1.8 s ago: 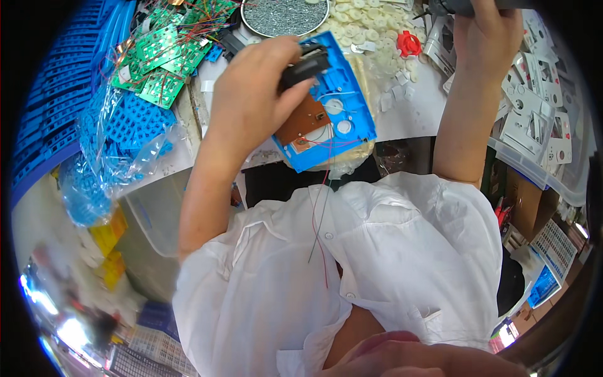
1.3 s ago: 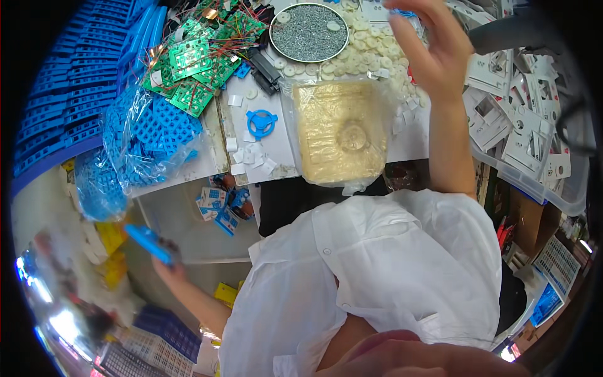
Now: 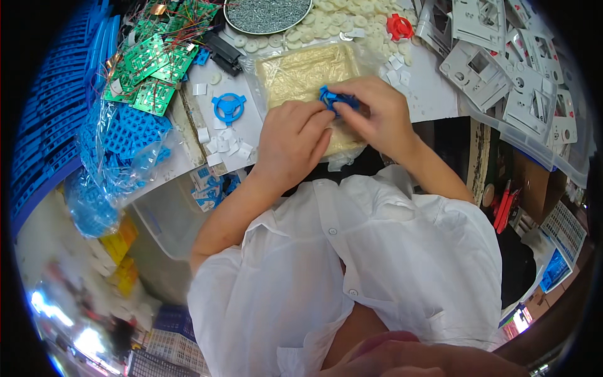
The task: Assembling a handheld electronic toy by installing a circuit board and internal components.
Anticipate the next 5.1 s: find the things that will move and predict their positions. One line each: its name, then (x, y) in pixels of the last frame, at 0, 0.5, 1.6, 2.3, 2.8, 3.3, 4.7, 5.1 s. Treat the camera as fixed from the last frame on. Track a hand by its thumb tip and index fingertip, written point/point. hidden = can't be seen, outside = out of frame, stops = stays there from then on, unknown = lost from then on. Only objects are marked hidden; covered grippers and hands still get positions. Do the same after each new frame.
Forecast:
blue plastic housing panel: hidden hidden hidden hidden (255, 46) (257, 55) (260, 70) (282, 77)
white printed faceplate: hidden hidden hidden (543, 97) (302, 194) (343, 103) (330, 72) (293, 90)
left hand: (324, 133)/(330, 114) (327, 125)/(328, 115) (235, 54)/(223, 36) unknown
right hand: (340, 104)/(334, 88) (342, 100)/(349, 93) (476, 19)/(488, 1) (547, 125)/(554, 99) (360, 180)/(348, 172) (403, 104)/(372, 65) (380, 63)/(352, 33) (339, 80)/(322, 68)

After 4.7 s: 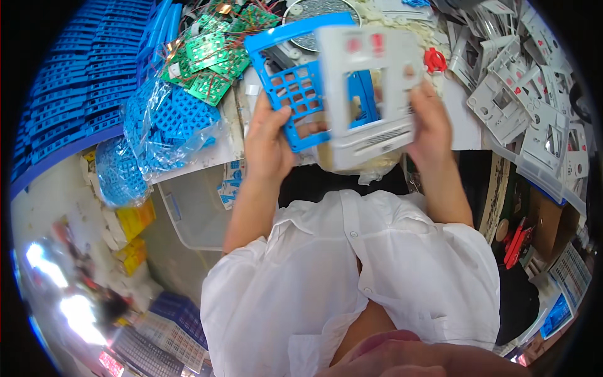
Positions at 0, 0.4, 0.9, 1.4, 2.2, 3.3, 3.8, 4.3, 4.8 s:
blue plastic housing panel: (311, 83) (327, 93) (322, 96) (320, 102) (318, 104) (326, 80) (365, 157) (354, 124) (353, 118)
white printed faceplate: (369, 94) (335, 105) (327, 109) (324, 117) (319, 119) (329, 90) (350, 154) (352, 123) (350, 116)
left hand: (283, 104)/(292, 74) (306, 118)/(304, 88) (290, 130)/(291, 99) (276, 145)/(286, 109) (269, 141)/(288, 111) (287, 111)/(294, 87) (286, 111)/(304, 90) (321, 123)/(298, 87) (322, 111)/(311, 78)
right hand: (412, 91)/(391, 62) (376, 102)/(362, 89) (374, 111)/(381, 69) (372, 129)/(370, 75) (369, 137)/(364, 77) (382, 134)/(374, 100) (404, 118)/(404, 99) (387, 137)/(393, 94) (381, 129)/(383, 99)

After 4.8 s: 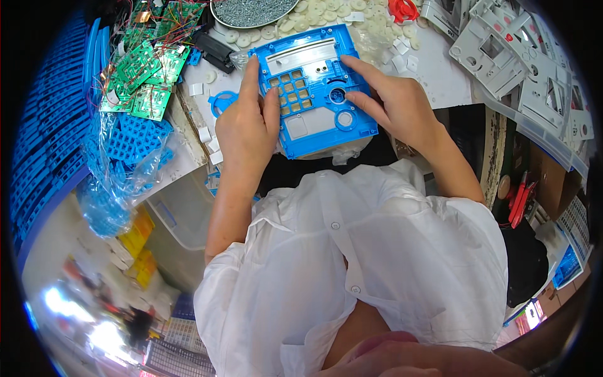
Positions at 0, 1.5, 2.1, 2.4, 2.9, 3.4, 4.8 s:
white printed faceplate: (311, 90) (297, 63) stops
small white plastic disc: hidden hidden (334, 113) (340, 120) (337, 99) stops
left hand: (275, 92)/(253, 60) (310, 126)/(313, 104) (329, 109)/(328, 112) (336, 130)/(331, 128) (320, 126)/(326, 108) (321, 128)/(331, 106) (316, 130)/(330, 108)
right hand: (349, 99)/(346, 63) (351, 17)/(356, 8) (348, 120)/(345, 104) (352, 122)/(357, 119) (343, 95)/(355, 95) (342, 95)/(355, 98) (360, 107)/(358, 95)

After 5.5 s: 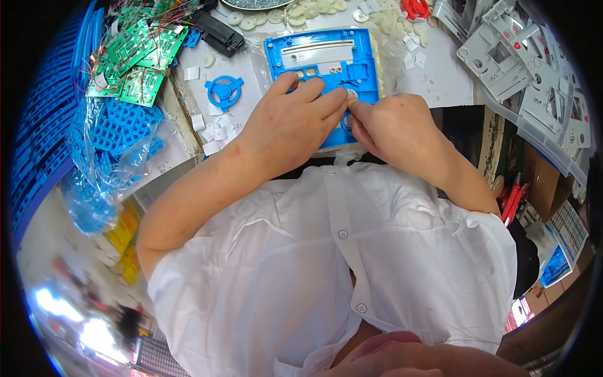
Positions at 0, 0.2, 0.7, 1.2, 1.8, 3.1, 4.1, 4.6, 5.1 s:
blue plastic housing panel: (322, 83) (322, 83) (318, 79) (306, 88) stops
white printed faceplate: (318, 56) (318, 56) (304, 54) (291, 52) stops
small white plastic disc: (351, 97) (350, 97) (342, 89) (335, 90) stops
blue keypad button sheet: hidden hidden hidden hidden hidden (285, 126) (285, 96) (289, 92) (291, 95)
left hand: (323, 125)/(340, 105) (321, 126)/(338, 105) (317, 122)/(342, 95) (148, 79)/(140, 76) (111, 54)/(107, 37) (260, 137)/(251, 148) (275, 130)/(273, 123) (282, 134)/(287, 121) (281, 136)/(289, 121)
right hand: (357, 122)/(357, 110) (361, 114)/(362, 98) (362, 100)/(364, 69) (392, 92)/(394, 69) (390, 85)/(388, 77) (310, 114)/(288, 92) (292, 99)/(278, 74) (297, 93)/(277, 68) (320, 159)/(286, 102)

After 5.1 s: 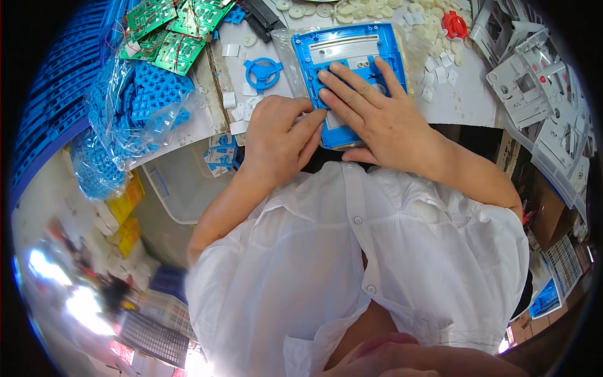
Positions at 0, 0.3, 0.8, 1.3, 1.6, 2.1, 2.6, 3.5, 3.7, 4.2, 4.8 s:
green and brown circuit board with wires: (152, 16) (152, 16) (152, 16) (152, 16) (152, 16) (151, 15) (81, 36) (197, 55) (259, 65) (304, 94) (233, 48)
left hand: (312, 126)/(324, 112) (313, 126)/(321, 111) (310, 119)/(319, 87) (303, 139)/(319, 103) (305, 137)/(317, 108) (140, 25)/(128, 18) unknown
right hand: (345, 154)/(322, 94) (345, 153)/(322, 92) (356, 150)/(333, 91) (365, 149)/(339, 97) (367, 150)/(347, 101) (389, 138)/(378, 87) (391, 139)/(384, 107) (371, 85)/(359, 65) (389, 56)/(372, 41) (340, 87)/(340, 73) (364, 72)/(358, 51)

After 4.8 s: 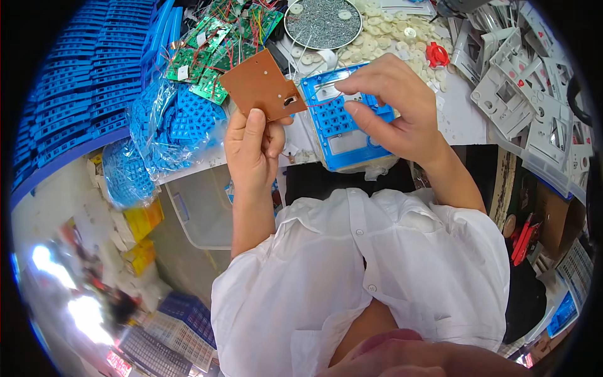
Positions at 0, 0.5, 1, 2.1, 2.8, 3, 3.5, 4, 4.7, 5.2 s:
green and brown circuit board with wires: (262, 88) (266, 92) (261, 66) (341, 110) (338, 115) stops
left hand: (251, 112)/(268, 98) (249, 106)/(262, 78) (252, 91)/(264, 75) (313, 166)/(333, 150) (334, 177)/(343, 159) (338, 191)/(343, 166) (325, 161)/(335, 131) (329, 163)/(339, 133) (332, 157)/(340, 132) (316, 21)/(308, 22)
right hand: (352, 104)/(345, 89) (318, 121)/(301, 99) (374, 162)/(369, 120) (334, 112)/(317, 87) (338, 114)/(326, 97) (337, 113)/(325, 95) (339, 107)/(329, 81) (373, 130)/(358, 113) (443, 95)/(453, 73) unknown

